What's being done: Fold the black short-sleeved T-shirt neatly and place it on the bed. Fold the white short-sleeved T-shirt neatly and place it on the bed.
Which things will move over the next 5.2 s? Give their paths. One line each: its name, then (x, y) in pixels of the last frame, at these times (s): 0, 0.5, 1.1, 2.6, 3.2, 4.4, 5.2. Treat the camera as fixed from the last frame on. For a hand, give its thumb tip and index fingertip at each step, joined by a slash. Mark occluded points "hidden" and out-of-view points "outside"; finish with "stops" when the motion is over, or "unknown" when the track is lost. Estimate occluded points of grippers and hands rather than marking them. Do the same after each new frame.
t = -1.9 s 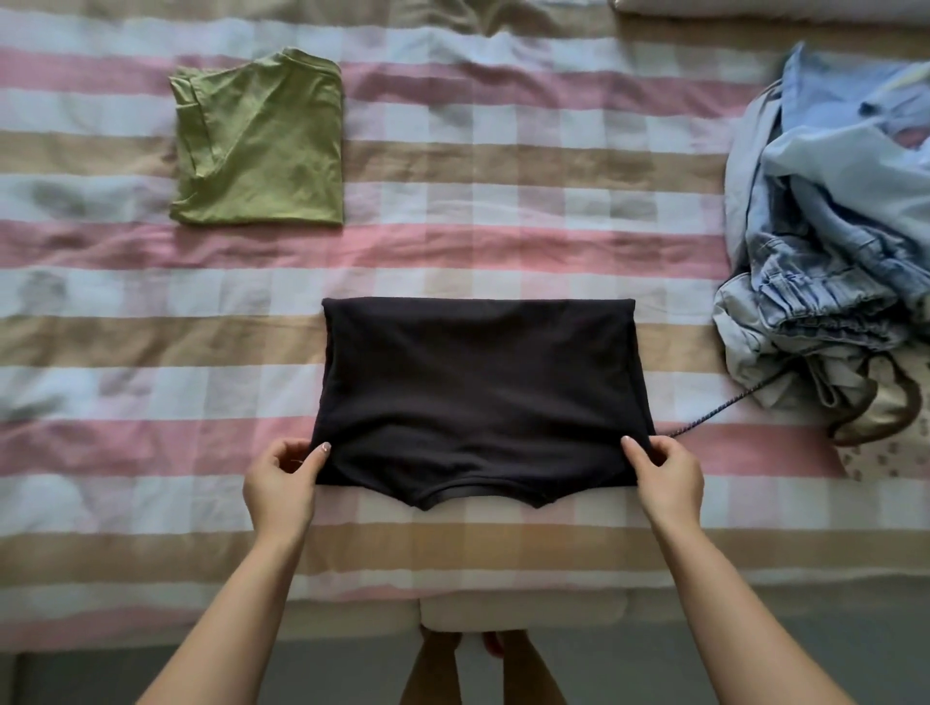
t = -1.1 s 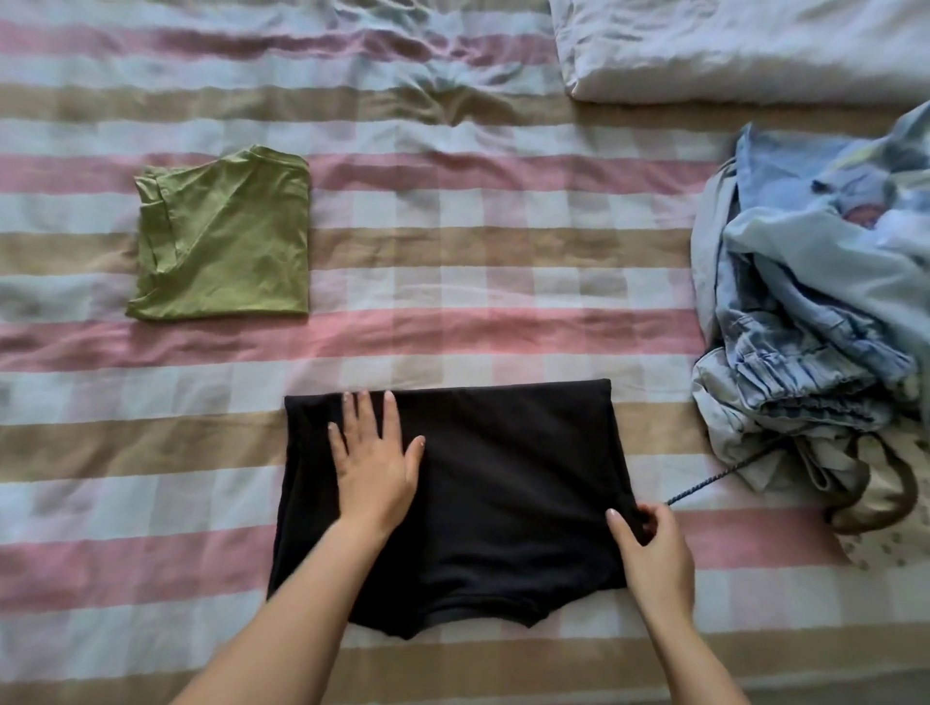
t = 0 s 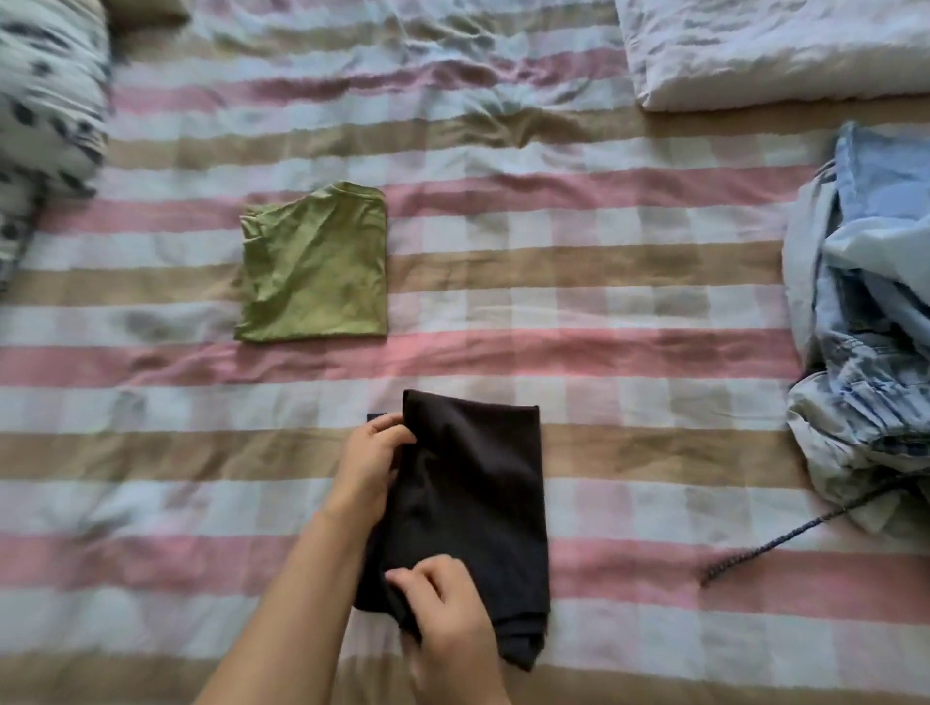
black T-shirt: (468, 516) (454, 523) (449, 518) (319, 266) stops
left hand: (415, 445)/(429, 426) (442, 478)/(438, 433) (387, 516)/(390, 505) (331, 347)/(328, 307) (909, 414)/(885, 366) outside unknown
right hand: (406, 602)/(385, 587) (454, 496)/(475, 444) (479, 516)/(486, 502) (377, 355)/(354, 312) outside outside unknown

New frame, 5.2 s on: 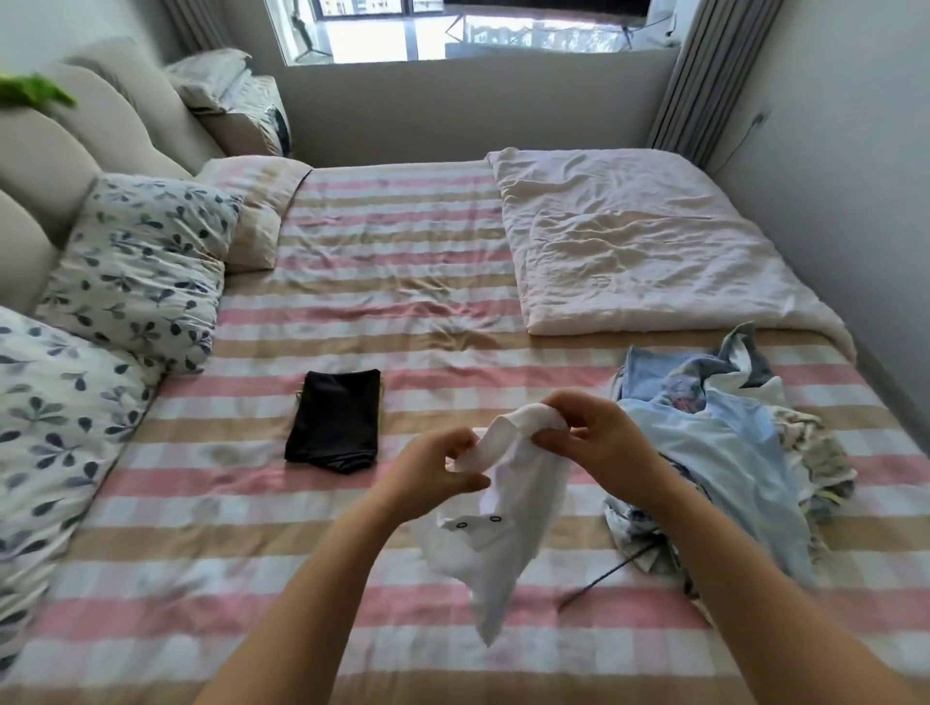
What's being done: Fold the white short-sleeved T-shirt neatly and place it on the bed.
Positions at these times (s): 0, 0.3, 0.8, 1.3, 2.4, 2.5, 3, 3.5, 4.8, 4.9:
white T-shirt with black logo: (497, 516) (393, 543) (429, 559) (448, 556) (430, 545) (423, 551) (402, 584) (422, 566) (459, 496) (458, 497)
left hand: (489, 481)/(481, 461) (362, 485)/(350, 491) (419, 517)/(416, 490) (372, 489)/(357, 513) (331, 495)/(341, 495) (316, 490)/(328, 485) (317, 515)/(314, 530) (361, 490)/(362, 503) (461, 451)/(454, 444) (461, 450)/(454, 438)
right hand: (530, 435)/(530, 426) (465, 450)/(470, 445) (458, 476)/(459, 467) (506, 478)/(536, 484) (512, 477)/(526, 486) (521, 481)/(520, 483) (530, 509)/(534, 532) (503, 485)/(503, 495) (463, 450)/(470, 446) (458, 452)/(465, 448)

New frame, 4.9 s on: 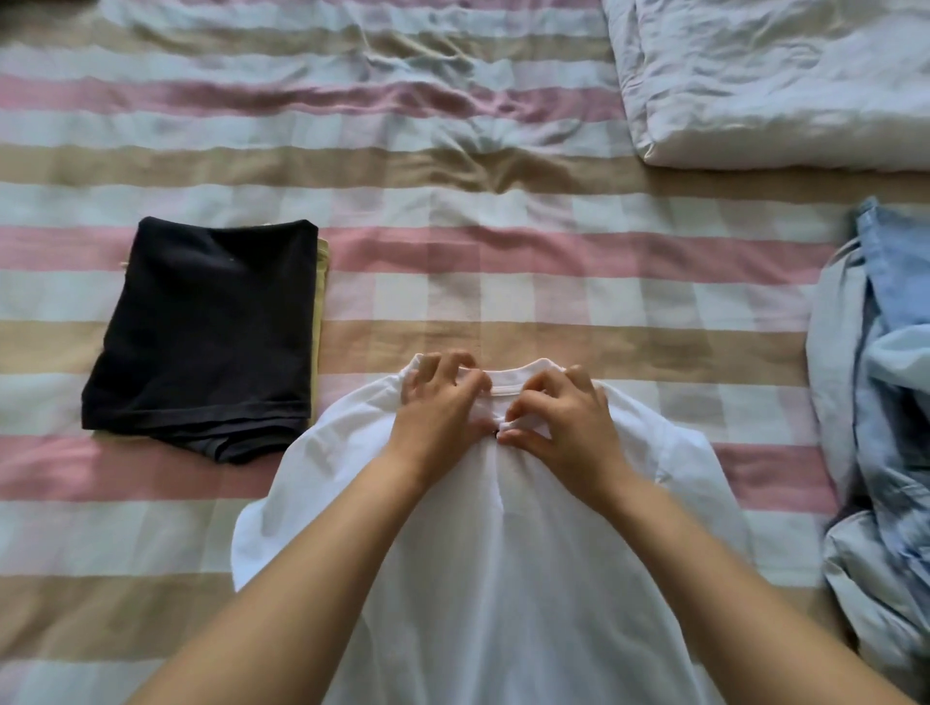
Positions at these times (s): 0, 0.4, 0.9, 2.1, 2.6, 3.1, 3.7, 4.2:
white T-shirt with black logo: (501, 560) (520, 558) (544, 547) (542, 549) (522, 557) (494, 560) (479, 552) (483, 535)
left hand: (497, 414)/(482, 385) (530, 404)/(548, 391) (559, 391)/(556, 387) (565, 361)/(571, 350) (646, 463)/(645, 429) (298, 459)/(305, 441) (183, 501)/(176, 486) (224, 474)/(193, 454)
right hand: (495, 428)/(509, 416) (653, 414)/(651, 406) (707, 460)/(722, 476) (813, 415)/(811, 425) (674, 462)/(680, 421) (462, 421)/(454, 399) (415, 357)/(422, 360) (414, 349)/(432, 358)

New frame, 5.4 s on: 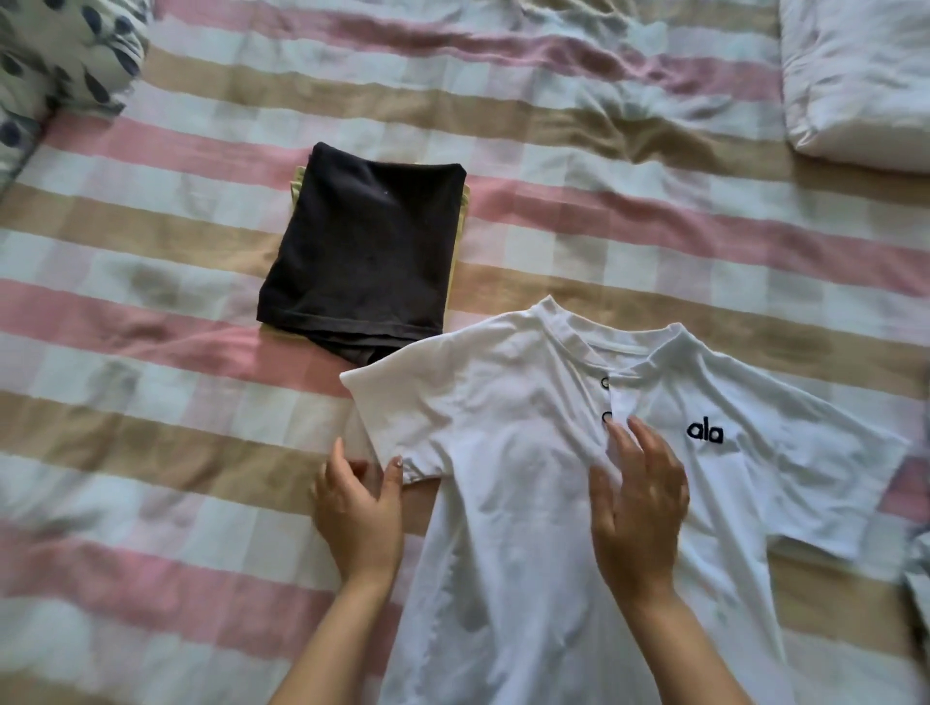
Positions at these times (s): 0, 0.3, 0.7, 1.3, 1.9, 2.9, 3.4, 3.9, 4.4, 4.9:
white T-shirt with black logo: (581, 516) (584, 529) (582, 509) (588, 514) (590, 521) (594, 564) (571, 532) (571, 532) (572, 496) (597, 487)
left hand: (394, 456)/(345, 438) (367, 477)/(352, 449) outside/(423, 688) outside outside (428, 478)/(432, 505) (537, 480)/(558, 451) (666, 405)/(665, 378) (709, 369)/(739, 363) (767, 336)/(787, 382)
right hand: (597, 461)/(608, 422) (729, 691)/(738, 664) outside outside outside (794, 568)/(800, 569) (654, 507)/(655, 464) (778, 419)/(779, 402) (831, 481)/(864, 507) (786, 495)/(779, 474)

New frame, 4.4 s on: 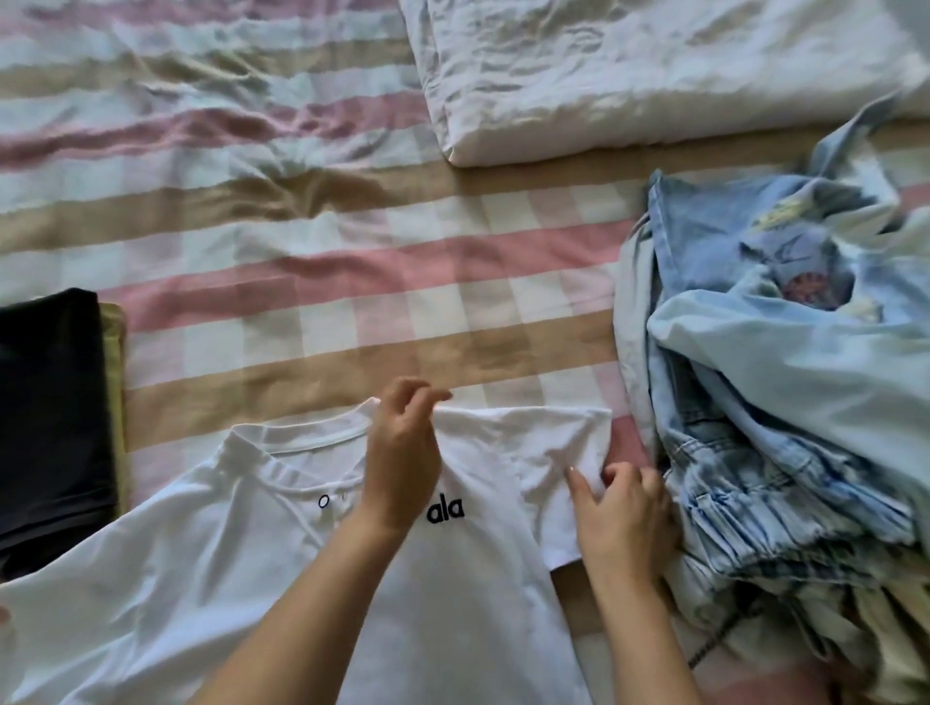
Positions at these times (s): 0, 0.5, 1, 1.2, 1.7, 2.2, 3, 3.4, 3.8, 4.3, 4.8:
white T-shirt with black logo: (356, 589) (339, 590) (339, 598) (333, 611) (305, 623) (286, 607) (326, 604) (319, 607) (332, 597) (309, 581) outside
left hand: (410, 416)/(439, 397) (445, 366)/(487, 399) (483, 463)/(493, 409) (453, 447)/(453, 400) (47, 637)/outside (62, 683)/(43, 696) (172, 611)/(207, 552) (201, 516)/(175, 469) (227, 482)/(205, 476) (168, 456)/(144, 451) outside
right hand: (572, 468)/(607, 479) (496, 525)/(489, 505) (472, 531)/(508, 472) (448, 532)/(477, 489) (111, 564)/(86, 549) (7, 566)/outside (247, 513)/(224, 504) (344, 449)/(356, 413) (431, 429)/(446, 409) (450, 376)/(457, 368) outside

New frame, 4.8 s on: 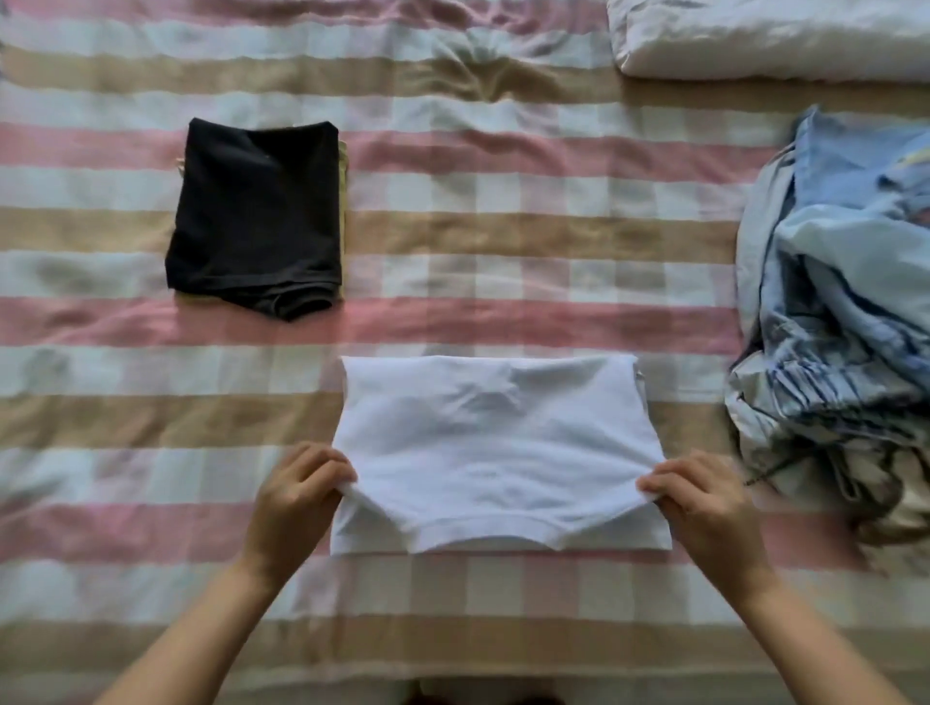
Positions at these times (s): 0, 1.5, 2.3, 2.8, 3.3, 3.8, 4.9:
white T-shirt with black logo: (497, 451) (505, 473) (496, 465) (429, 468) (406, 470) (413, 475) (250, 195)
left hand: (336, 465)/(344, 479) (521, 453)/(508, 400) (631, 394)/(626, 381) (380, 393)/(389, 383) (432, 441)/(439, 406) (367, 480)/(350, 472) (189, 232)/(171, 232)
right hand: (644, 472)/(646, 486) (542, 434)/(568, 388) (635, 527)/(648, 533) (389, 546)/(391, 563) (434, 470)/(454, 413) (452, 488)/(468, 482) (319, 243)/(332, 259)

